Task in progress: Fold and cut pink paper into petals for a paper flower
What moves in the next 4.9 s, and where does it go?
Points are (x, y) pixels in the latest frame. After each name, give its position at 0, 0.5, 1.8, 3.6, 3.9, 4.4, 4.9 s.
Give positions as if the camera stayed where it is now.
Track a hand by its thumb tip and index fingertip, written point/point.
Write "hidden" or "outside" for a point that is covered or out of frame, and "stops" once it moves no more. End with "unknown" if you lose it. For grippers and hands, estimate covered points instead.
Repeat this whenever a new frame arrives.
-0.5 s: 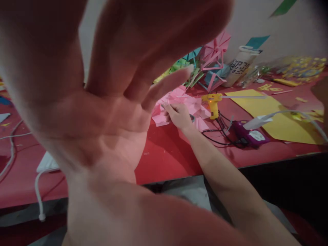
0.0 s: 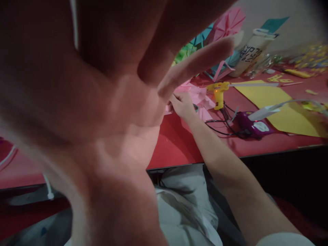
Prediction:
pink paper sheet: (120, 107) (120, 107) (155, 116) (155, 107) (146, 108) (146, 100) (152, 98)
right hand: (165, 92)/(169, 106) (163, 93)/(166, 106) (159, 100)/(162, 101) (163, 96)/(160, 95) (148, 118)/(142, 105) (159, 104)/(147, 100) (159, 97)/(161, 97)

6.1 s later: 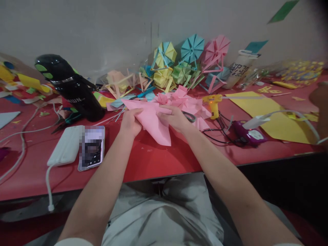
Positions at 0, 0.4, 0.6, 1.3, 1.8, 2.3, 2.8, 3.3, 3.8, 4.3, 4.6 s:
pink paper sheet: (152, 120) (152, 121) (153, 121) (154, 121) (155, 120) (155, 120) (156, 121) (157, 120) (157, 120) (158, 117) (158, 116)
left hand: (145, 109)/(140, 99) (143, 106)/(137, 103) (144, 106)/(138, 103) (130, 99)/(127, 100) (130, 100)/(125, 101) (130, 100)/(125, 100) (130, 98)/(126, 99) (124, 96)/(124, 96) (122, 98)/(123, 93) (146, 101)/(143, 104) (144, 104)/(141, 106)

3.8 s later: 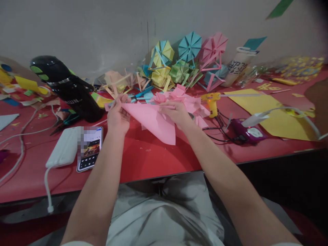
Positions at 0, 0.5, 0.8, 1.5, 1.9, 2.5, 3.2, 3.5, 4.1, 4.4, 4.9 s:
pink paper sheet: (155, 120) (156, 117) (156, 116) (156, 118) (157, 119) (157, 120) (157, 116) (156, 113) (156, 109) (156, 108) (157, 106)
left hand: (119, 98)/(120, 93) (143, 101)/(141, 104) (142, 103)/(139, 106) (131, 97)/(129, 107) (128, 97)/(127, 105) (127, 99)/(126, 102) (142, 102)/(138, 107) (146, 103)/(142, 109) (146, 102)/(144, 112) (149, 104)/(145, 115) (152, 107)/(149, 117)
right hand: (158, 110)/(157, 107) (161, 106)/(160, 104) (162, 105)/(161, 103) (159, 108)/(159, 106) (159, 108)/(160, 106) (159, 109)/(160, 107) (161, 106)/(162, 104) (162, 104)/(163, 102) (164, 102)/(163, 100) (164, 101)/(164, 99) (167, 100)/(167, 97)

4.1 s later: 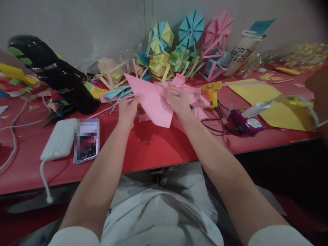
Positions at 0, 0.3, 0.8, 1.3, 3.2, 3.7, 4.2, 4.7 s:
pink paper sheet: (153, 100) (153, 99) (155, 96) (156, 94) (156, 107) (148, 116) (143, 124) (139, 129)
left hand: (143, 92)/(141, 103) (146, 94)/(141, 106) (149, 97)/(146, 108) (150, 100)/(148, 109) (139, 108)/(140, 108) (142, 104)/(140, 111) (141, 111)/(143, 115) (146, 112)/(148, 115)
right hand: (161, 92)/(161, 90) (162, 91)/(162, 88) (165, 90)/(165, 87) (168, 87)/(168, 85) unknown

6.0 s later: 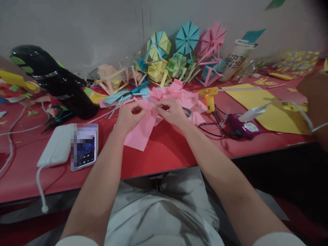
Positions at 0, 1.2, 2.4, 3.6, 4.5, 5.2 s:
pink paper sheet: (142, 126) (148, 89) (151, 106) (160, 116) (149, 108) (145, 113)
left hand: (143, 112)/(144, 113) (134, 102)/(134, 102) (141, 104)/(137, 99) (138, 107)/(142, 112) (144, 110)/(141, 108) unknown
right hand: (155, 107)/(152, 110) (184, 77)/(178, 86) (158, 104)/(162, 104) (163, 107)/(160, 107) (157, 102)/(161, 104) (154, 109)/(157, 106)

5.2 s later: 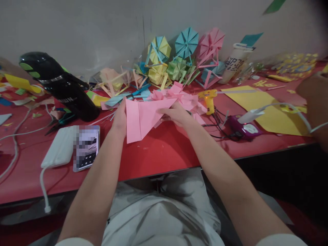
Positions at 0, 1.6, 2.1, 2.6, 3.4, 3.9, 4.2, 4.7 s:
pink paper sheet: (146, 115) (152, 112) (150, 113) (148, 112) (150, 112) (151, 109) (151, 108) (153, 107)
right hand: (155, 112)/(157, 108) (156, 109)/(159, 109) (160, 106)/(161, 106) (157, 108)/(161, 108) (152, 107)/(155, 109) (152, 105)/(155, 105) (152, 107)/(153, 107) (153, 108)/(155, 107)

